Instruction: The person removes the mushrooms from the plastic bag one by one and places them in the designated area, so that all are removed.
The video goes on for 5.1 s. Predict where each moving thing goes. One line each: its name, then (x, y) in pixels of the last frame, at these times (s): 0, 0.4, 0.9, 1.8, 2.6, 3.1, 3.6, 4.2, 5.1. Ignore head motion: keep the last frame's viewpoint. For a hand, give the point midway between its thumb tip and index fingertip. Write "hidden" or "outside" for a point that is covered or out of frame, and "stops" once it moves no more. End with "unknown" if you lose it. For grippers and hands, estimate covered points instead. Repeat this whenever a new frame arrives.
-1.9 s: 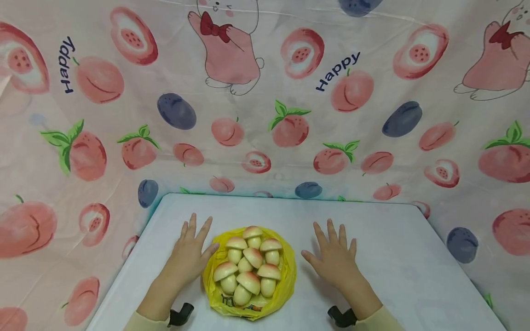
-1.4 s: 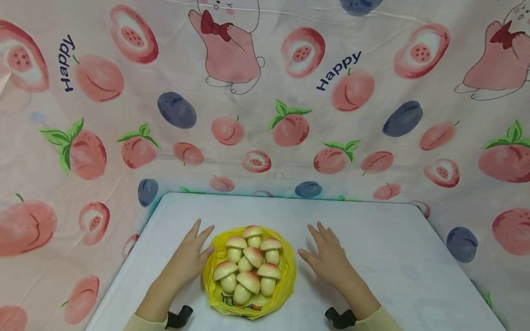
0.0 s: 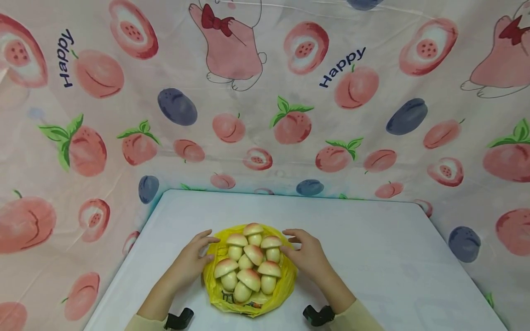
cream mushroom with pink cap: (272, 247) (272, 247) (272, 247) (271, 247) (272, 246) (275, 244) (287, 236) (302, 233) (307, 234)
right hand: (282, 240) (280, 240) (277, 240) (274, 242) (274, 240) (279, 236) (291, 229) (306, 226) (312, 228)

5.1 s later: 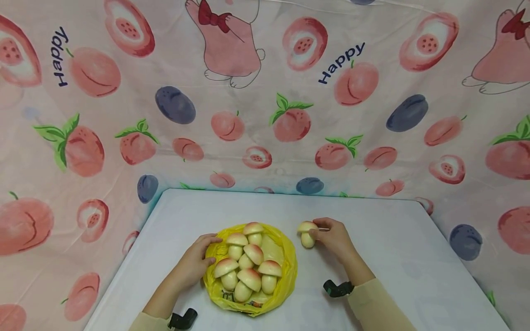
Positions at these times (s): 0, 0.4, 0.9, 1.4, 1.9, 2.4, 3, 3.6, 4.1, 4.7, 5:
cream mushroom with pink cap: (269, 275) (269, 275) (269, 275) (269, 275) (269, 275) (269, 275) (269, 275) (268, 277) (271, 272) (283, 260) (293, 255)
right hand: (312, 226) (313, 226) (318, 221) (307, 225) (286, 242) (278, 254) (273, 262) (270, 266) (275, 261) (287, 249) (297, 245)

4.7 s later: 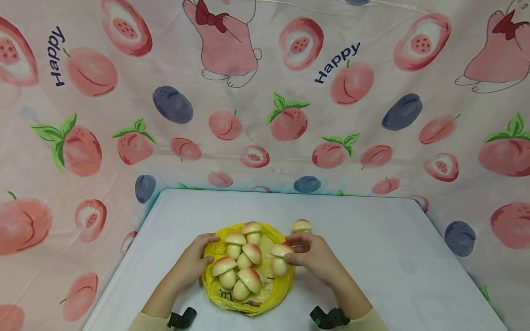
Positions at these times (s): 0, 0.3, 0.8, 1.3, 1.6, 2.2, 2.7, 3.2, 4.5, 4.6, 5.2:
cream mushroom with pink cap: (281, 258) (291, 253) (306, 255) (311, 257) stops
right hand: (285, 247) (295, 243) (309, 244) (314, 248) (313, 249) (315, 248) (314, 249) (312, 249) (308, 241) (302, 243) (277, 261)

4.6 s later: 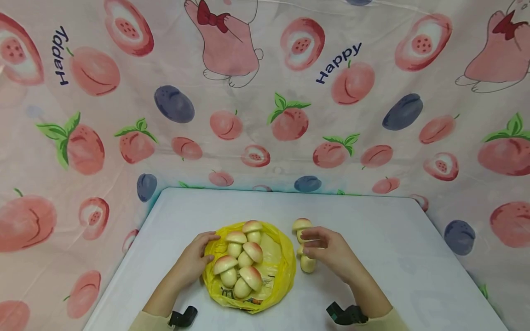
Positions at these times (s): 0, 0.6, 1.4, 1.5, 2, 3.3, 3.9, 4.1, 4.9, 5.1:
cream mushroom with pink cap: (247, 281) (247, 281) (247, 281) (247, 281) (245, 281) (247, 283) (258, 279) (264, 279) (294, 281) (300, 283)
right hand: (302, 241) (277, 259) (263, 272) (261, 273) (255, 277) (255, 273) (265, 268) (272, 267) (300, 270) (306, 274)

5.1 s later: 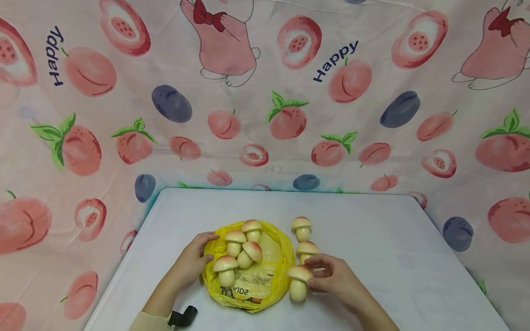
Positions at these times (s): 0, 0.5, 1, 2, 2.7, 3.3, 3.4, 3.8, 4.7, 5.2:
cream mushroom with pink cap: (299, 281) (306, 286) stops
right hand: (305, 273) (312, 276) (314, 277) (323, 274) (321, 256) (293, 249) (288, 250) (270, 251) (258, 251) (253, 250)

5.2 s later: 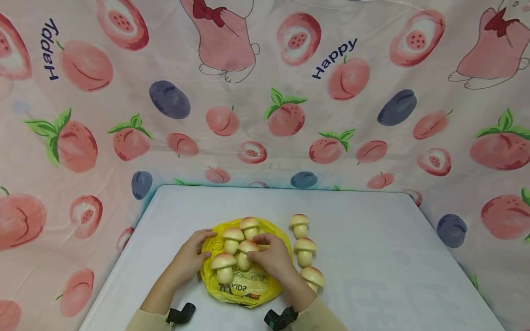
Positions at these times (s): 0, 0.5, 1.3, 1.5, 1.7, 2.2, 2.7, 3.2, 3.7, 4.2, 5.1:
cream mushroom with pink cap: (246, 254) (247, 255) (255, 250) (260, 248) (266, 246) (285, 237) (303, 232) (319, 226) (325, 225) (324, 227) (321, 227)
right hand: (251, 247) (251, 246) (259, 241) (264, 240) (270, 238) (289, 228) (308, 222) (324, 217) (329, 218) (328, 219) (324, 220)

